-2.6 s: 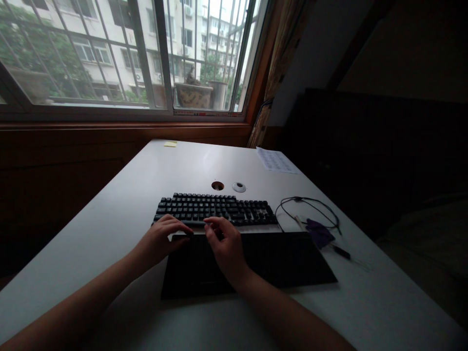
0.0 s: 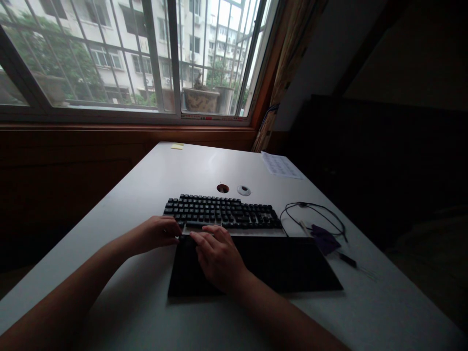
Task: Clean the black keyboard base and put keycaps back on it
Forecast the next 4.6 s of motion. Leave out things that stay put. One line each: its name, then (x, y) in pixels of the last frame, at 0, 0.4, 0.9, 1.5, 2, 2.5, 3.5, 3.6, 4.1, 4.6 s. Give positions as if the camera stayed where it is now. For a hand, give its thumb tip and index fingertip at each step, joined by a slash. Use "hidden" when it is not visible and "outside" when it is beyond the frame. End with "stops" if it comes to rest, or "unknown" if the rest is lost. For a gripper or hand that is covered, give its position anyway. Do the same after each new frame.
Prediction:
left hand: (180, 240)/(178, 238) (179, 242)/(177, 238) (179, 241)/(176, 238) (178, 241)/(175, 238) (178, 242)/(177, 239) (178, 243)/(177, 238) (178, 242)/(176, 239) (178, 242)/(176, 238) (174, 234)/(173, 233) (174, 193)/(171, 194)
right hand: (198, 249)/(189, 234) (201, 248)/(190, 235) (186, 266)/(176, 247) (186, 265)/(177, 248) (204, 246)/(190, 239) stops

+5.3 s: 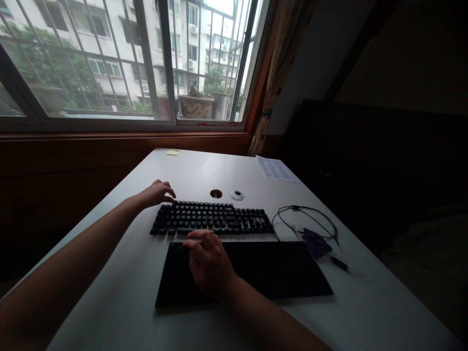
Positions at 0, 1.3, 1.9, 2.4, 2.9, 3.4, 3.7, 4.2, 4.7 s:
black keycap: (175, 202) (182, 241) (184, 246) (181, 243) (181, 243) (185, 248) stops
left hand: (177, 202)/(174, 199) (179, 244)/(180, 239) (180, 252)/(181, 245) (179, 248)/(181, 243) (178, 247)/(179, 241) (181, 254)/(180, 228) (181, 255)/(182, 233) (183, 249)/(188, 245) (183, 249)/(182, 248)
right hand: (193, 253)/(183, 245) (196, 244)/(192, 236) (191, 251)/(183, 242) (195, 252)/(179, 244) (196, 249)/(191, 247) (189, 252)/(190, 248) (189, 251)/(188, 249) (190, 250)/(189, 248) (186, 253)/(188, 247)

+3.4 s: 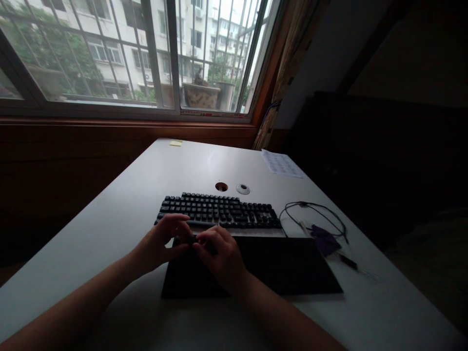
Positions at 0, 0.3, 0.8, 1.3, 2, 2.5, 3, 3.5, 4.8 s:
left hand: (187, 247)/(188, 220) (188, 248)/(189, 225) (189, 241)/(195, 238) (190, 242)/(189, 241) (189, 240)/(193, 233) stops
right hand: (196, 245)/(197, 241) (196, 244)/(195, 242) (198, 244)/(196, 241) (193, 246)/(195, 239) (204, 237)/(201, 233) (205, 239)/(202, 238) (205, 239)/(201, 237) (202, 239)/(199, 239) (199, 239)/(197, 237)

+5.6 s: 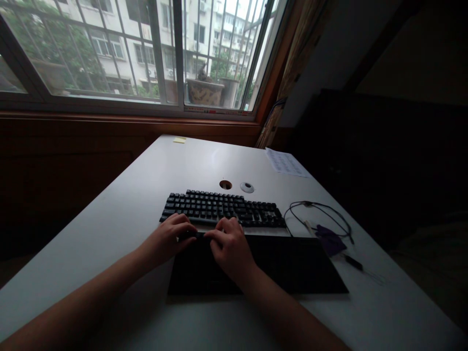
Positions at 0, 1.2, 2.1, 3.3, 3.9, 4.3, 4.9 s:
black keycap: (200, 236) (190, 235) (198, 235) stops
left hand: (192, 238)/(196, 234) (184, 235)/(186, 235) (180, 222)/(184, 222) (186, 229)/(192, 223) (186, 230)/(192, 220) (185, 227)/(190, 219) (181, 223)/(180, 227)
right hand: (214, 238)/(205, 237) (202, 248)/(190, 238) (215, 236)/(207, 234) (210, 234)/(210, 221) (209, 234)/(209, 221) (212, 232)/(206, 223) (201, 248)/(190, 238)

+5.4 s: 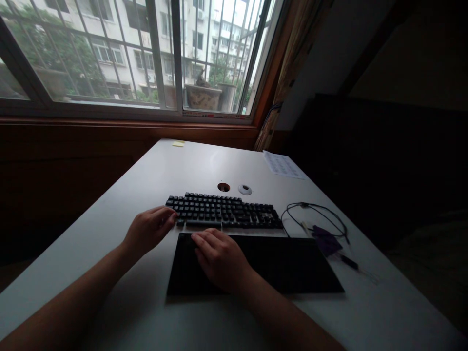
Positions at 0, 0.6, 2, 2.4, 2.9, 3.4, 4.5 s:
black keycap: (187, 194) (187, 194) (186, 193) (176, 188) (172, 184) (196, 209) (210, 236)
left hand: (175, 215)/(175, 218) (164, 203)/(167, 203) (190, 194)/(186, 193) (178, 188)/(177, 189) (176, 187)/(172, 185) (199, 210)/(193, 206) (209, 240)/(209, 235)
right hand: (196, 251)/(189, 238) (198, 249)/(189, 239) (199, 259)/(190, 244) (203, 258)/(193, 243) (210, 250)/(200, 238) (237, 221)/(229, 213) (237, 221)/(230, 213)

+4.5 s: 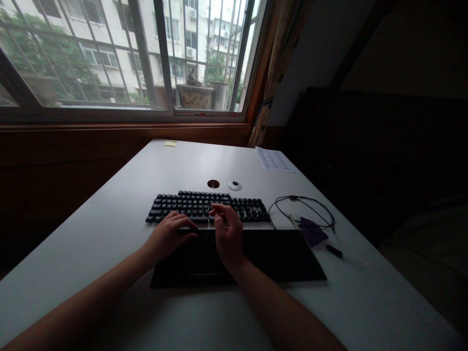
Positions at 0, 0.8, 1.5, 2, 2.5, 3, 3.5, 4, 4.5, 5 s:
left hand: (195, 235)/(195, 231) (194, 232)/(196, 230) (189, 225)/(192, 223) (187, 228)/(190, 225) (187, 228)/(190, 225) (187, 227)/(189, 225) (192, 232)/(194, 228) stops
right hand: (219, 215)/(212, 207) (219, 216)/(211, 207) (204, 232)/(202, 236) (205, 244)/(201, 242) (210, 251)/(196, 239) (217, 243)/(203, 237) (229, 229)/(222, 229) (226, 229)/(224, 233) (223, 227)/(229, 237) (224, 225)/(235, 241)

